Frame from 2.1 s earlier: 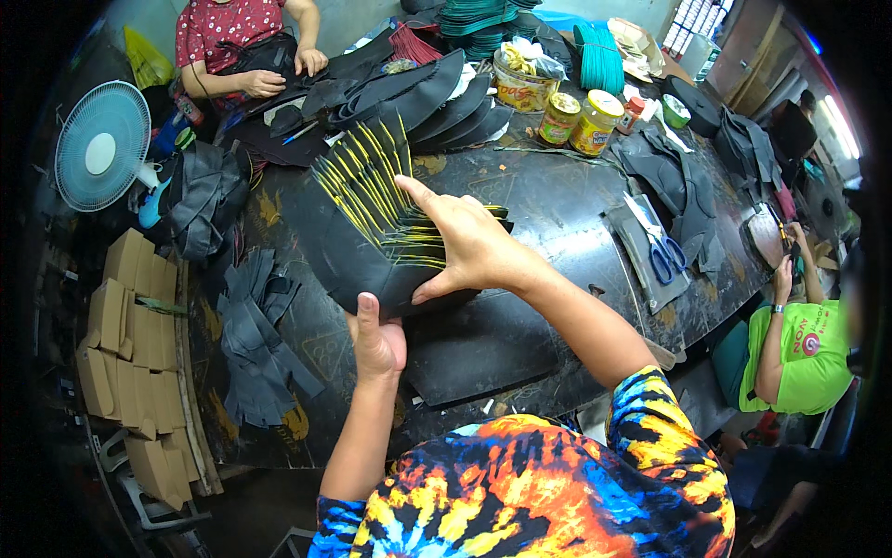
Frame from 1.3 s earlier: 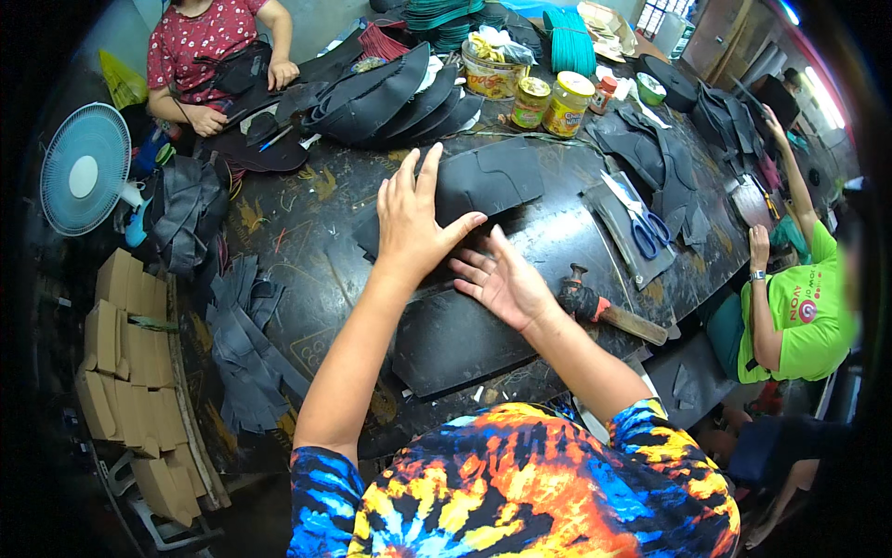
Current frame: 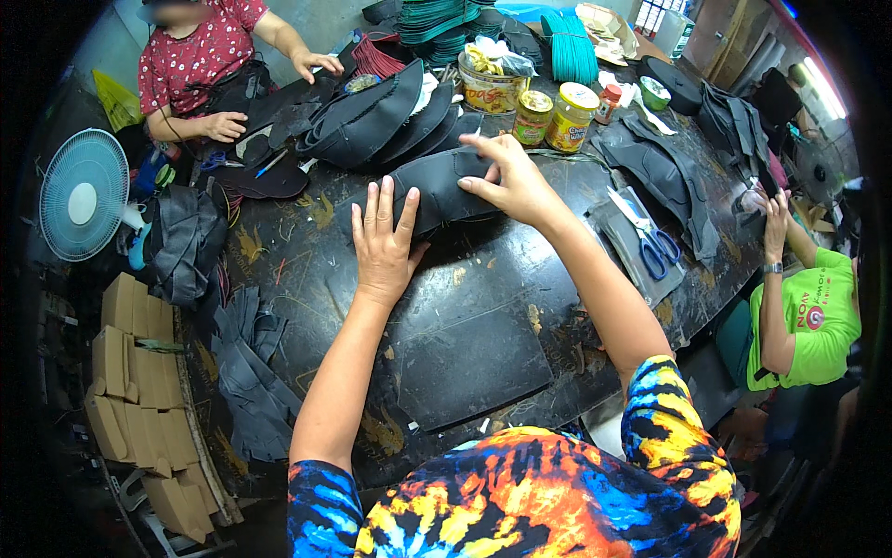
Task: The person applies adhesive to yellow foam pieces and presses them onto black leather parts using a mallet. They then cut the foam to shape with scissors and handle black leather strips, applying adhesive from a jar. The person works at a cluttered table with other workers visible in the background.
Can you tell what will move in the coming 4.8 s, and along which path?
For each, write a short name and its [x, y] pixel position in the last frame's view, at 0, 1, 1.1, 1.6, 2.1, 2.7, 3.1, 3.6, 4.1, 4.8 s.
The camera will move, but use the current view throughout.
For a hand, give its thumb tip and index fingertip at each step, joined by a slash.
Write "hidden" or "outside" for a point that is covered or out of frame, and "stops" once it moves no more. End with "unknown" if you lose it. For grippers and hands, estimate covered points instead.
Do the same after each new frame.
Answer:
black leather piece with yellow foam lining: [439, 179] [448, 269] [442, 274] [435, 290] [427, 305] [430, 301] [432, 301] [458, 359] [443, 301] [437, 321]
blue-handled scissors: [648, 237] [648, 237] [648, 237] [658, 229] [544, 372] [540, 369] [548, 367] [545, 309] [495, 275] [541, 348]
left hand: [425, 245]/[413, 187] [406, 261]/[423, 233] [412, 273]/[423, 244] [417, 281]/[405, 254] [418, 284]/[405, 252] [430, 285]/[400, 258] [436, 287]/[407, 263] [429, 287]/[484, 300] [428, 297]/[410, 240] [434, 279]/[417, 246]
right hand: [463, 183]/[466, 150] [544, 288]/[554, 233] [619, 251]/[625, 227] [665, 244]/[672, 234] [543, 367]/[562, 341] [531, 359]/[543, 337] [536, 359]/[555, 340] [512, 281]/[503, 243] [483, 284]/[485, 258] [538, 364]/[547, 358]

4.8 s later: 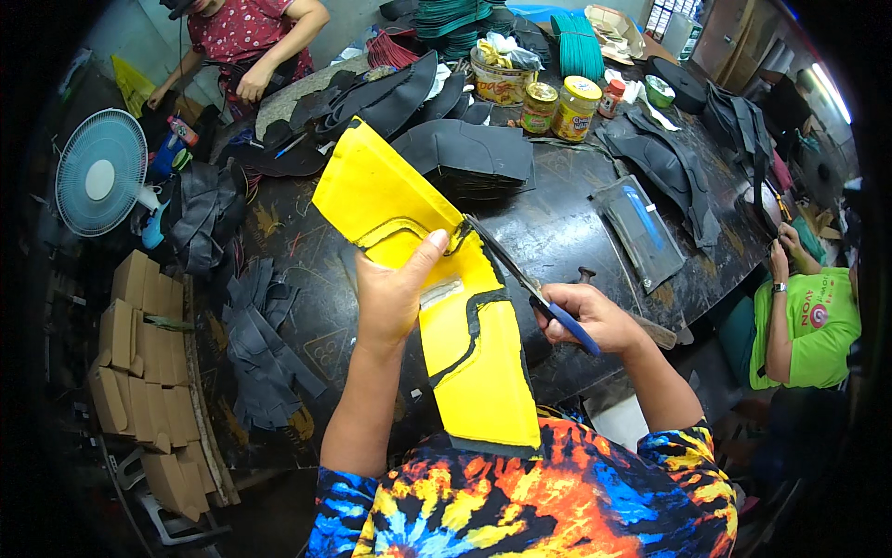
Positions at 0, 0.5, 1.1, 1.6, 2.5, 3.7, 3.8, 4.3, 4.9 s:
black leather piece with yellow foam lining: [443, 279] [443, 281] [446, 281] [445, 281] [442, 284] [409, 129] [420, 156] [438, 136] [438, 136]
blue-handled scissors: [539, 293] [537, 293] [539, 295] [537, 292] [618, 259] [650, 231] stops
left hand: [443, 238]/[428, 209] [441, 239]/[430, 215] [441, 240]/[431, 217] [441, 243]/[430, 219] [434, 243]/[425, 220] [368, 307]/[356, 291] [375, 310]/[362, 292] [376, 306]/[369, 291] [390, 319]/[371, 293]
right hand: [540, 330]/[549, 328] [534, 329]/[549, 324] [538, 327]/[553, 329] [536, 335]/[558, 322] [605, 259]/[613, 262] [413, 91]/[420, 86] [414, 109]/[422, 107] [469, 128]/[471, 112] [565, 362]/[560, 339]

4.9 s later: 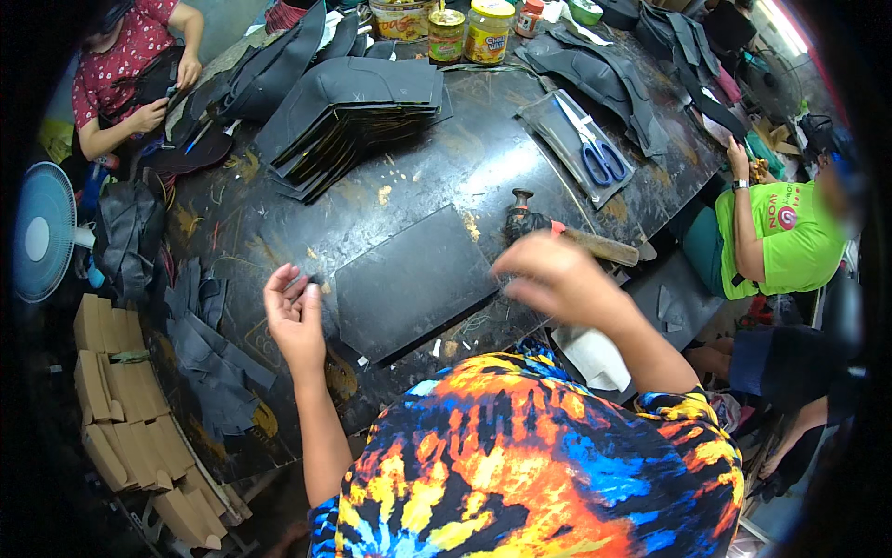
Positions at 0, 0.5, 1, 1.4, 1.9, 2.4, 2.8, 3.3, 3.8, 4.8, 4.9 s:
wooden-handled hammer: [569, 236] [578, 179] stops
black rectangular slab: [411, 283] [411, 265] [378, 205] [356, 202] stops
large yellow-labelled adhesive jar: [488, 32] [488, 32] [488, 32] [488, 32] [488, 32] [488, 32] [491, 36] [505, 34] [477, 159] [408, 255] [408, 256]
yellow jar lid: [492, 7] [492, 7] [492, 7] [492, 7] [492, 7] [492, 7] [493, 9] [516, 9] [490, 107] [478, 172] [480, 170]
small white scrap: [362, 361] [362, 361] [362, 361] [362, 361] [380, 376] hidden hidden hidden hidden hidden hidden
left hand: [320, 289]/[296, 266] [436, 312]/[419, 259] [395, 247]/[373, 204] [506, 339]/[512, 297] [377, 382]/[368, 368] [461, 351]/[473, 313] [399, 279]/[375, 238] [396, 237]/[373, 199] [425, 225]/[364, 168] [443, 280]/[373, 202] [386, 285]/[312, 219]
right hand: [516, 297]/[505, 273] [570, 193]/[577, 167] [471, 248]/[468, 196] [519, 291]/[520, 280] [449, 345]/[421, 315] [502, 289]/[508, 272] [491, 33]/outside [501, 25]/outside [493, 145]/[473, 78] [485, 184]/[464, 133] [484, 188]/[465, 137]

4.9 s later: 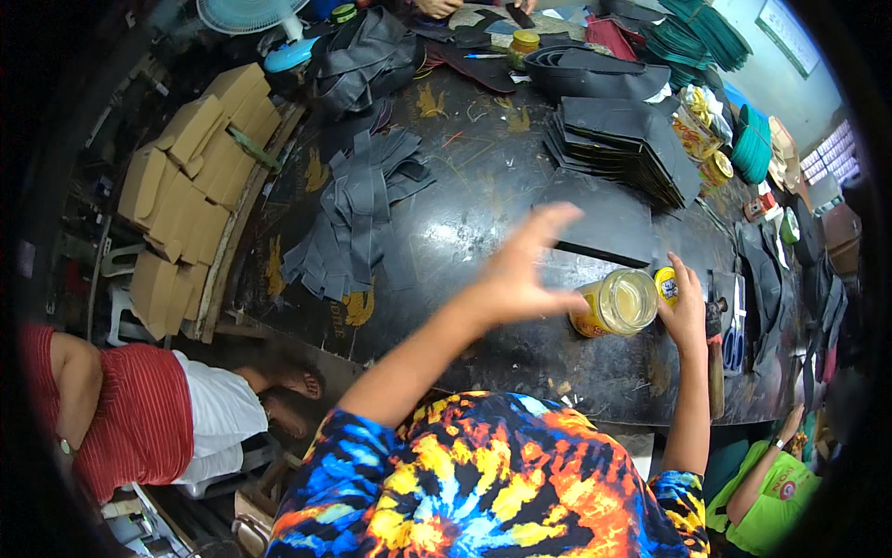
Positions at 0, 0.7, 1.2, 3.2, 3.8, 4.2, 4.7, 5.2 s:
large yellow-labelled adhesive jar: [613, 304] [636, 299] [681, 291] stops
bunch of black leather strips: [354, 209] [415, 228] [477, 185] [625, 216] stops
black leather strip: hidden hidden hidden [605, 227] [603, 260] [600, 292] stops
left hand: [578, 308]/[571, 215] [407, 231]/[370, 189] [475, 212]/[467, 168] [585, 219]/[585, 208] [583, 272]/[581, 248] [587, 292]/[579, 270] stops
right hand: [654, 299]/[673, 255] [604, 323]/[642, 279] [666, 319]/[709, 286] [701, 329]/[718, 308] [603, 291]/[629, 232] [598, 306]/[599, 267] [590, 308]/[592, 264] [598, 300]/[604, 281]

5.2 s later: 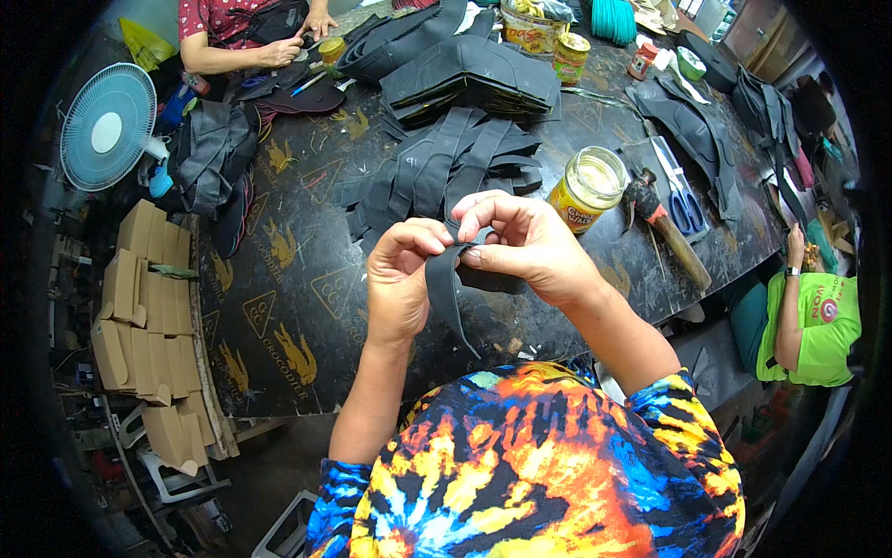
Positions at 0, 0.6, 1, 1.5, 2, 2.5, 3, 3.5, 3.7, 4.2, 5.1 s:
black leather strip: [454, 255] [429, 229] [425, 241] [438, 251] [439, 248] [424, 241] [340, 231] [321, 267] stops
black leather strip: hidden hidden hidden hidden hidden hidden hidden [473, 194] [470, 198] [471, 247] [451, 269]
left hand: [454, 262]/[435, 247] [419, 234]/[428, 224] [381, 222]/[389, 209] [442, 262]/[426, 237] [439, 260]/[426, 240] [421, 245]/[423, 233] [313, 226]/[296, 205] [292, 283]/[275, 269] [312, 273]/[298, 258] [442, 273]/[452, 249] [427, 252]/[422, 244]
right hand: [470, 260]/[466, 238] [469, 249]/[462, 228] [479, 284]/[472, 191] [467, 280]/[456, 241] [471, 264]/[472, 242] [481, 275]/[458, 263] [476, 250]/[464, 222] [462, 224]/[484, 165] [474, 220]/[493, 158] [481, 245]/[478, 159] [461, 265]/[439, 227]

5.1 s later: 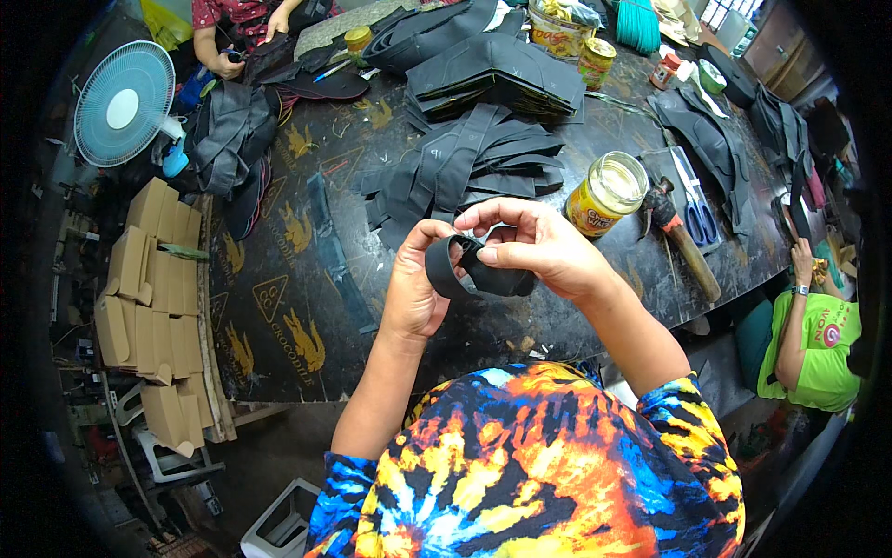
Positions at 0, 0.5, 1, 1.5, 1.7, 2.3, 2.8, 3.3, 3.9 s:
black leather strip: [471, 262] [465, 257] [462, 246] [457, 233] [470, 240] [456, 242] [459, 241] [466, 255] [470, 248]
left hand: [448, 244]/[443, 236] [457, 254]/[441, 241] [439, 239]/[446, 238] [436, 236]/[444, 250] [427, 229]/[435, 246] [448, 247]/[444, 232] [461, 253]/[446, 231] [470, 274]/[456, 252] [463, 261]/[461, 241]
right hand: [483, 259]/[462, 220] [477, 253]/[465, 232] [482, 242]/[472, 222] [494, 264]/[478, 244] [506, 258]/[495, 214] [595, 217]/[615, 180] [630, 206]/[654, 193] [500, 286]/[487, 244] [506, 261]/[500, 239]

